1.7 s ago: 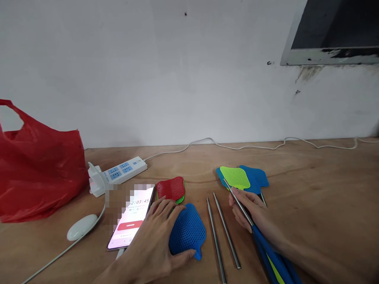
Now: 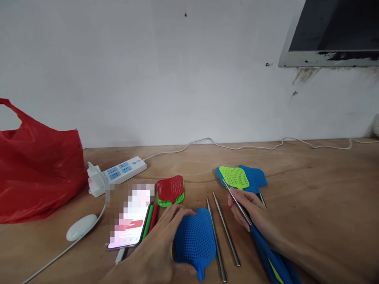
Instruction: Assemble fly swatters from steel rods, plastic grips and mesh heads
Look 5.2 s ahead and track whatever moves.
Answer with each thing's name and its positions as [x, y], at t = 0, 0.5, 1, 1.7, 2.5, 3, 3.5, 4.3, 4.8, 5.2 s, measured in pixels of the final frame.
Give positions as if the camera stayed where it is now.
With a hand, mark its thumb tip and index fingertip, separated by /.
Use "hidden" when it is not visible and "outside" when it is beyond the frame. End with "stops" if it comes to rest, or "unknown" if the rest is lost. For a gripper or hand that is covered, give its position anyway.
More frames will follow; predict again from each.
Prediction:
blue mesh swatter head: [195, 238] [193, 233] [186, 218] [180, 206] [180, 206] [186, 208] [187, 209] [229, 170] [242, 176] [256, 194]
steel rod with blue grip: [253, 229] [255, 232] [250, 237] [251, 253] [251, 252] [259, 256] [260, 259] [229, 242] [202, 235] [192, 240]
left hand: [197, 277]/[196, 218] [197, 266]/[192, 205] [177, 207]/[181, 198] [170, 198]/[170, 188] [170, 199]/[170, 188] [183, 212]/[176, 193] [184, 217]/[176, 195] [183, 208]/[185, 212] [200, 232]/[198, 245] [204, 239]/[189, 260]
right hand: [230, 186]/[229, 208] [231, 190]/[226, 210] [220, 204]/[214, 201] [214, 236]/[205, 225] [215, 241]/[207, 230] [216, 237]/[208, 235] [214, 239]/[210, 245] [226, 195]/[222, 202] [225, 200]/[220, 200] [224, 213]/[220, 213]

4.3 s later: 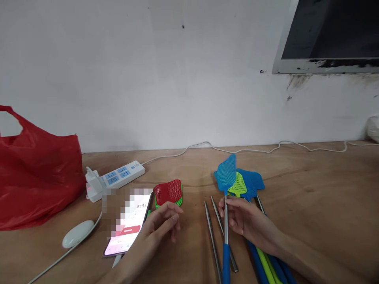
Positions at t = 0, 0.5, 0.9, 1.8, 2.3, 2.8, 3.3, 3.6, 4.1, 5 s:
blue mesh swatter head: [226, 174] [237, 180] [252, 198] [250, 184] [251, 187] [262, 181] [248, 191] [252, 191] [248, 189] [250, 185]
steel rod with blue grip: [226, 247] [199, 240] [189, 245] [189, 239] [194, 237] [187, 238] [190, 239] [186, 243] [185, 241] [193, 228]
left hand: [180, 213]/[183, 217] [197, 237]/[195, 251] [201, 243]/[186, 266] [200, 237]/[190, 262] [205, 235]/[193, 258] [190, 243]/[178, 261] [203, 238]/[184, 259] [192, 249]/[183, 264] [190, 244]/[182, 266] [194, 230]/[190, 251]
right hand: [223, 198]/[219, 206] [222, 204]/[217, 204] [221, 217]/[218, 217] [231, 189]/[219, 198] [221, 204]/[217, 210] [236, 190]/[237, 196] [216, 212]/[214, 215] [219, 209]/[220, 213] [237, 187]/[223, 200] [231, 190]/[220, 203]

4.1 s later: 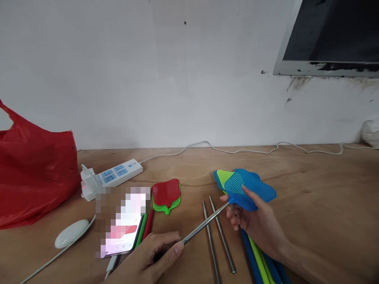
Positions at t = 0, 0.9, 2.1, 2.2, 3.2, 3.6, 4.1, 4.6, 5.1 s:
blue mesh swatter head: [249, 190] [252, 186] [226, 178] [224, 182] stops
steel rod with blue grip: [183, 242] [193, 229] [239, 230] [240, 242] stops
red plastic grip: [148, 225] [148, 225] [148, 225] [148, 225] [148, 225] [156, 215] [164, 224] [173, 233] [180, 240]
steel rod: [211, 243] [211, 243] [211, 243] [211, 243] [211, 243] [211, 243] [214, 243] [220, 243] [225, 238]
left hand: [188, 246]/[179, 267] [192, 231]/[187, 252] [186, 243]/[187, 216] [185, 243]/[187, 215] [175, 236]/[183, 223] [176, 239]/[184, 226] [167, 223]/[172, 230] [178, 236]/[178, 232] [181, 245]/[178, 255]
right hand: [236, 188]/[222, 200] [231, 190]/[219, 203] [225, 193]/[229, 198] [221, 196]/[225, 202] [215, 221]/[214, 226] [222, 227]/[203, 229] [214, 229]/[212, 236] [212, 232]/[219, 230] [218, 223]/[224, 226]

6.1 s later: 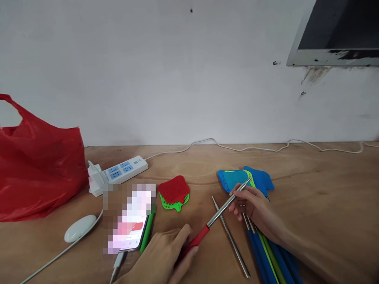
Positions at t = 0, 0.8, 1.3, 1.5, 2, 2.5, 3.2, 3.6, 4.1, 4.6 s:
red mesh swatter head: [174, 189] [174, 189] [174, 189] [174, 189] [174, 189] [174, 188] [198, 219] [196, 229] [192, 222] [185, 212]
red plastic grip: [194, 242] [190, 238] [194, 242] [196, 247] [198, 246] [241, 251] [255, 252] [256, 253] [269, 254] [294, 264]
steel rod: [228, 203] [231, 201] [227, 213] [227, 216] [225, 218] [237, 205] [233, 205] [234, 206] [236, 210] [239, 238]
left hand: [194, 247]/[191, 253] [191, 239]/[189, 245] [195, 248]/[191, 254] [198, 250]/[193, 257] [201, 247]/[195, 257] [188, 228]/[183, 201] [192, 240]/[198, 215] [194, 256]/[195, 213] [196, 242]/[189, 203] [192, 228]/[183, 198]
right hand: [232, 189]/[233, 195] [236, 191]/[237, 199] [226, 215]/[222, 217] [224, 218]/[220, 220] [221, 221]/[218, 223] [231, 195]/[232, 211] [227, 195]/[225, 212] [227, 196]/[226, 213] [227, 197]/[218, 190] [229, 235]/[217, 232]

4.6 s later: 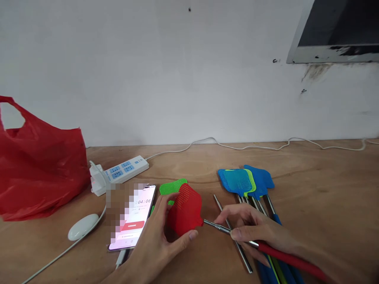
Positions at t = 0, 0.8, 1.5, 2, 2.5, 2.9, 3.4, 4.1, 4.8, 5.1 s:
red mesh swatter head: [185, 211] [181, 208] [178, 207] [178, 208] [181, 215] [184, 209] [221, 165] [219, 181] stops
red plastic grip: [290, 260] [287, 262] [288, 258] [286, 263] [279, 268] [289, 269] [267, 255] [254, 258] stops
green plastic grip: [153, 210] [153, 210] [153, 210] [153, 210] [153, 210] [153, 210] [153, 210] hidden hidden [177, 231]
steel rod: [238, 235] [233, 237] [237, 233] [237, 235] [237, 240] [241, 239] [244, 208] [233, 211] [234, 215] [234, 215]
left hand: [192, 226]/[183, 197] [191, 222]/[173, 185] [176, 201]/[168, 181] [175, 202]/[167, 182] [180, 208]/[172, 192] [179, 202]/[174, 185] [189, 228]/[193, 210] [193, 239]/[191, 209] [174, 218]/[182, 210] [180, 229]/[185, 227]
right hand: [228, 232]/[216, 230] [226, 235]/[216, 232] [226, 231]/[216, 227] [222, 237]/[225, 236] [219, 239]/[224, 240] [219, 230]/[225, 232] [230, 195]/[232, 199] [230, 207]/[228, 212] [223, 211]/[229, 216] [226, 219]/[232, 224]

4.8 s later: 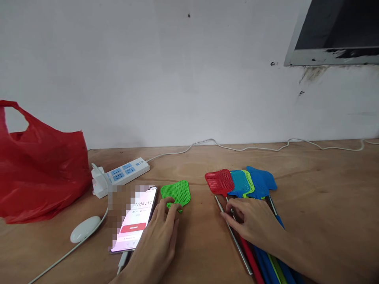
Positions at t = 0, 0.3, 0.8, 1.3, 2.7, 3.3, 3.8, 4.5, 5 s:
green mesh swatter head: [176, 193] [176, 193] [176, 193] [176, 193] [176, 192] [189, 213] [190, 223] [188, 224] [183, 214]
green plastic grip: hidden [178, 232] [190, 241] [191, 238] [246, 240] [269, 252] [271, 255] [275, 259] [289, 260]
steel rod: [233, 235] [235, 239] [237, 227] [233, 206] [243, 197] [237, 208] [238, 212] [237, 215] [241, 232]
left hand: [175, 219]/[183, 212] [181, 231]/[186, 229] [192, 240]/[188, 243] [193, 238]/[189, 241] [192, 229]/[189, 205] [190, 231]/[190, 212] [192, 245]/[186, 208] [192, 247]/[188, 200] [191, 227]/[182, 194]
right hand: [224, 212]/[230, 218] [227, 220]/[233, 225] [231, 215]/[237, 218] [235, 196]/[236, 200] [238, 185]/[234, 194] [227, 198]/[225, 210] [227, 201]/[224, 214] [225, 203]/[217, 197] [225, 226]/[212, 222]

